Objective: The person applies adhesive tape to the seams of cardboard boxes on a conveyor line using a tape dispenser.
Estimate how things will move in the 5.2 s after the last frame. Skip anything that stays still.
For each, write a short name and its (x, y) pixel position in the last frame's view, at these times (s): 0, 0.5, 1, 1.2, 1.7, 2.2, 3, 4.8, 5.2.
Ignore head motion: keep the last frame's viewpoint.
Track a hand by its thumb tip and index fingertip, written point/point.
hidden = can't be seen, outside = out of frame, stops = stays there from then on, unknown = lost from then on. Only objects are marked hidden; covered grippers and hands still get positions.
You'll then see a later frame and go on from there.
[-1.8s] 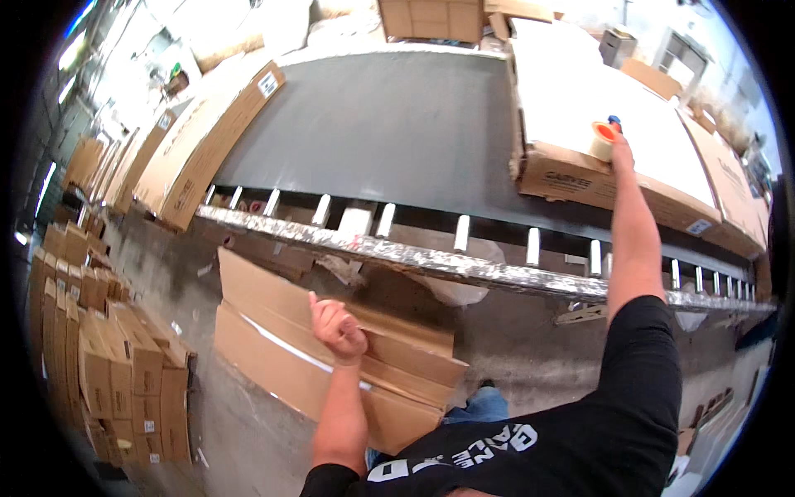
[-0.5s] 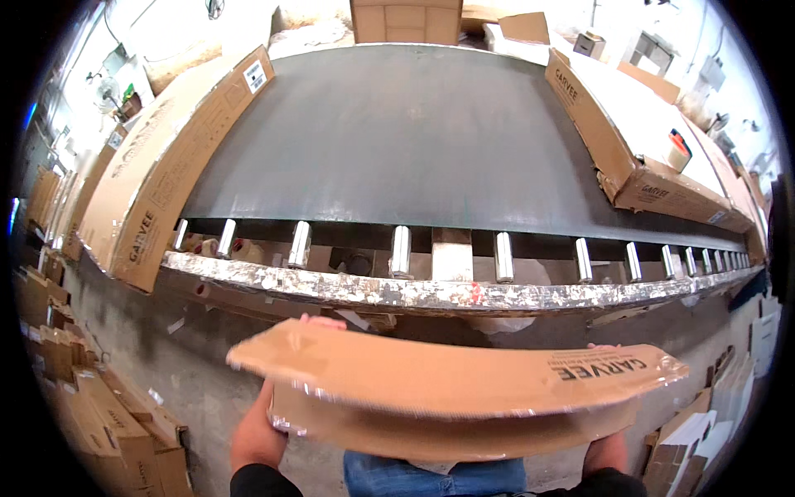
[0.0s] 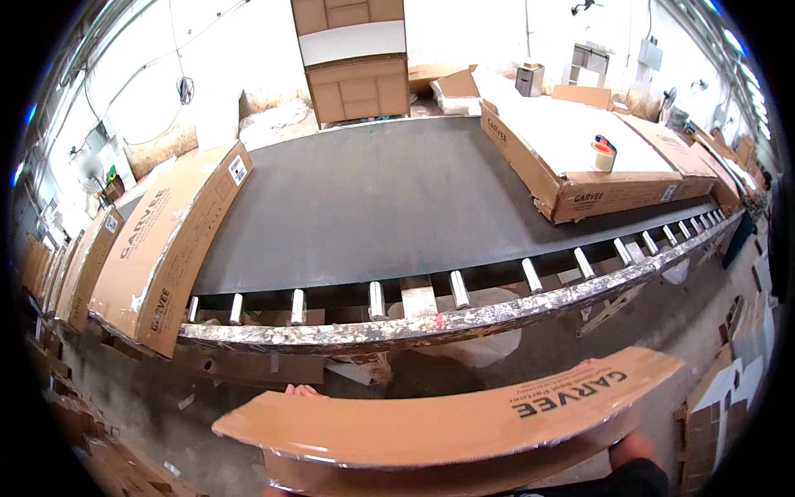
large flat GARVEE cardboard box: (447, 429) (384, 200) (409, 281) (403, 269) (426, 252) (421, 273) (405, 288) (419, 288) (420, 286)
blue and orange tape dispenser with tape roll: (602, 153) (602, 153) (602, 153) (602, 153) (602, 153) (599, 163) outside outside (593, 491)
left hand: (284, 389)/(310, 396) (160, 102)/(183, 128) (208, 375)/(199, 355) (330, 466)/(299, 426) (416, 484)/(425, 425) outside/(415, 447) (405, 464)/(436, 421) (355, 458)/(361, 405) (529, 431)/(550, 384)
right hand: (606, 330)/(585, 339) (610, 45)/(597, 59) (591, 286)/(584, 284) (593, 344)/(585, 344) (619, 215)/(617, 220) (600, 162)/(603, 172) outside outside/(426, 492) (575, 484)/(569, 461)

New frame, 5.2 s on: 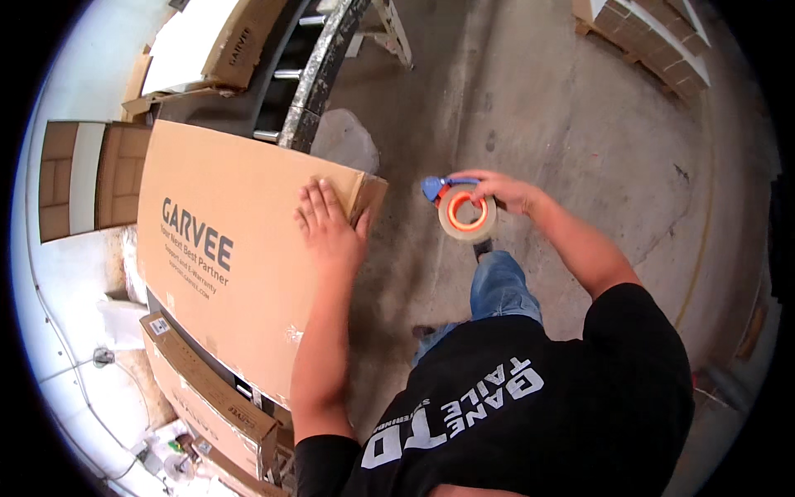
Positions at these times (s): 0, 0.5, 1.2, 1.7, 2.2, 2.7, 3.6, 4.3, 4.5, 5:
large flat GARVEE cardboard box: (224, 242) (229, 238) (226, 239) (224, 240) (246, 233) (256, 244) (236, 239) (225, 224) (233, 225) (242, 231)
blue and orange tape dispenser with tape roll: (461, 209) (421, 103) (420, 278) (404, 164) (339, 318) (314, 409) (328, 421) (288, 408) (335, 431) (354, 414)
right hand: (473, 197)/(451, 182) (426, 97)/(396, 97) (427, 276)/(405, 271) (415, 153)/(385, 156) (375, 309)/(371, 271) (332, 401)/(330, 372) (343, 411)/(344, 392) (296, 409)/(285, 393) (350, 423)/(341, 406) (418, 379)/(387, 362)

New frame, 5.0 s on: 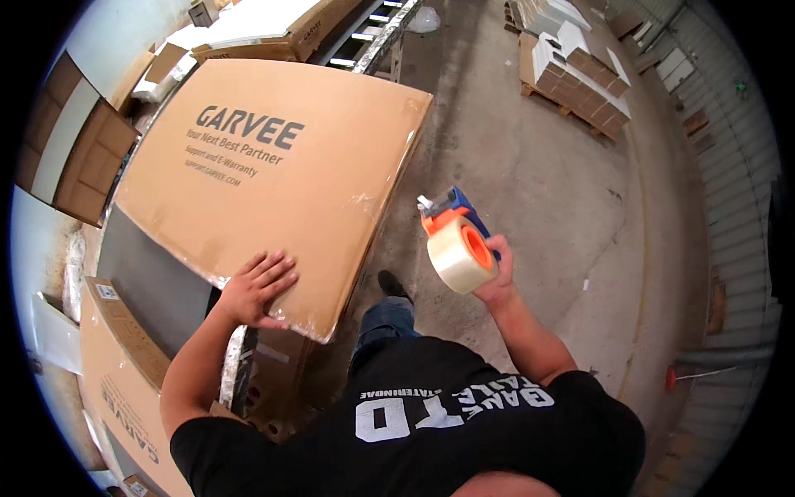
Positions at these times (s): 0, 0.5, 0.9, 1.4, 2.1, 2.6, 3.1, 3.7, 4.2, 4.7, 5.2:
large flat GARVEE cardboard box: (267, 174) (262, 167) (262, 167) (262, 167) (243, 170) (200, 195) (195, 208) (200, 212) (186, 223) (185, 220) (178, 175)
blue and orange tape dispenser with tape roll: (460, 245) (435, 157) (434, 121) (425, 84) (382, 89) (329, 202) (214, 53) (225, 63) (287, 57) (334, 74) (273, 118)
left hand: (289, 329)/(293, 275) (355, 163)/(353, 148) (380, 124)/(375, 118) (327, 371)/(322, 374) (287, 365)/(293, 381) (222, 355)/(215, 363) (339, 291)/(324, 325) (335, 359)/(320, 352) (234, 417)/(235, 416) (203, 377)/(195, 375) (114, 292)/(109, 299)
right hand: (488, 245)/(455, 237) (458, 137)/(417, 149) (443, 96)/(410, 121) (431, 66)/(412, 82) (393, 81)/(381, 86) (340, 174)/(302, 182) (219, 42)/(212, 48) (228, 50)/(223, 60) (293, 43)/(284, 53) (346, 59)/(335, 68) (279, 113)/(270, 110)

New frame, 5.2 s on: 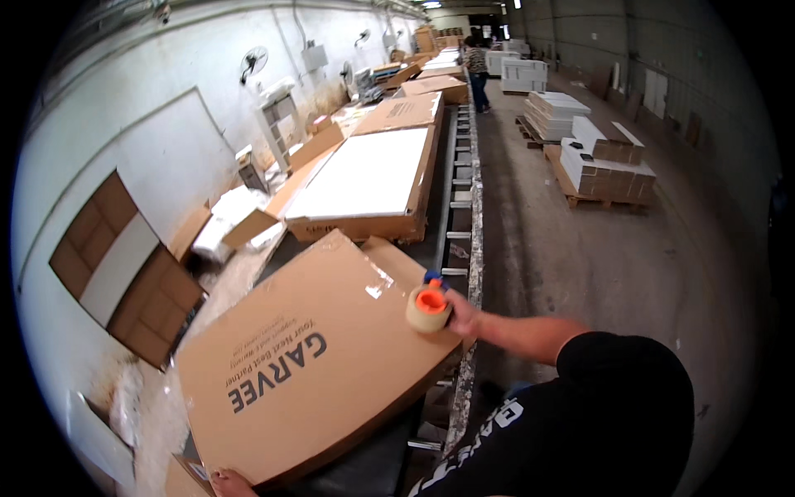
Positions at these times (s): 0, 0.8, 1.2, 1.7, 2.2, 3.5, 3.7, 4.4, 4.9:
large flat GARVEE cardboard box: (304, 360) (315, 335) (318, 351) (381, 391) (372, 402) (352, 430) (360, 423) (357, 434) (341, 436)
blue and orange tape dispenser with tape roll: (430, 304) (503, 307) (515, 299) (559, 322) (524, 352) (531, 363) (542, 367) (534, 366) (512, 431)
left hand: (224, 468)/(216, 473) (321, 246)/(307, 262) (336, 242)/(323, 259) (463, 302)/(435, 309) (464, 460)/(423, 439) (471, 406)/(434, 400) (474, 403)/(437, 398) (472, 403)/(436, 399) (482, 384)/(454, 350)
right hand: (437, 300)/(422, 297) (514, 302)/(498, 303) (529, 291)/(513, 297) (572, 310)/(551, 310) (539, 340)/(509, 335) (529, 369)/(513, 364) (545, 368)/(533, 362) (528, 371)/(513, 362) (525, 435)/(508, 429)

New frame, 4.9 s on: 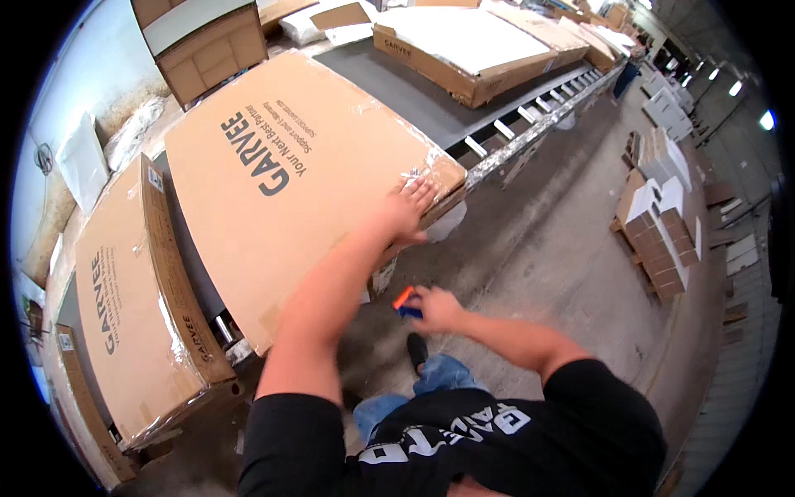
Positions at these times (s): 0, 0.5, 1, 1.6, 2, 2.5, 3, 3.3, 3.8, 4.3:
large flat GARVEE cardboard box: (292, 174) (301, 193) (269, 199) (304, 180) (334, 161) (380, 141) (379, 139) (369, 138) (332, 175) (301, 186)
blue and orange tape dispenser with tape roll: (414, 307) (433, 373) (379, 272) (405, 351) (508, 245) (468, 190) (483, 258) (490, 181) (457, 228) (402, 288)
left hand: (430, 235)/(435, 189) (333, 302)/(309, 253) (319, 318)/(285, 284) (320, 317)/(299, 277) (432, 219)/(424, 180) (440, 211)/(432, 173) (441, 213)/(432, 176) (445, 210)/(436, 173) (308, 233)/(307, 211) (219, 288)/(241, 269)
right hand: (420, 320)/(413, 303) (439, 376)/(432, 347) (365, 270)/(367, 248) (401, 339)/(398, 325) (523, 235)/(506, 224) (478, 186)/(455, 182) (487, 254)/(468, 243) (502, 169)/(481, 166) (475, 226)/(470, 213) (419, 276)/(412, 254)

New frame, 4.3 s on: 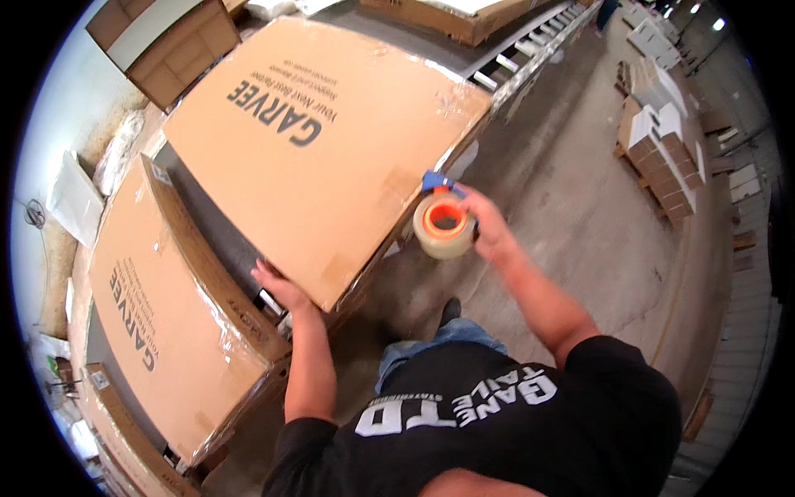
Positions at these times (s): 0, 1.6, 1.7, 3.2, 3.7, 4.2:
large flat GARVEE cardboard box: (317, 143) (441, 134) (441, 134) (339, 93) (329, 120) (329, 120)
blue and orange tape dispenser with tape roll: (443, 219) (376, 266) (358, 255) (600, 104) (545, 71) (518, 190)
left hand: (252, 271)/(269, 245) (363, 294)/(377, 279) (390, 293)/(408, 279) (473, 55)/(465, 46) (536, 67)/(512, 59) (517, 228)/(484, 209)
right hand: (460, 202)/(445, 185) (362, 282)/(358, 256) (351, 285)/(344, 260) (616, 113)/(606, 95) (560, 91)/(551, 64) (540, 193)/(529, 186)

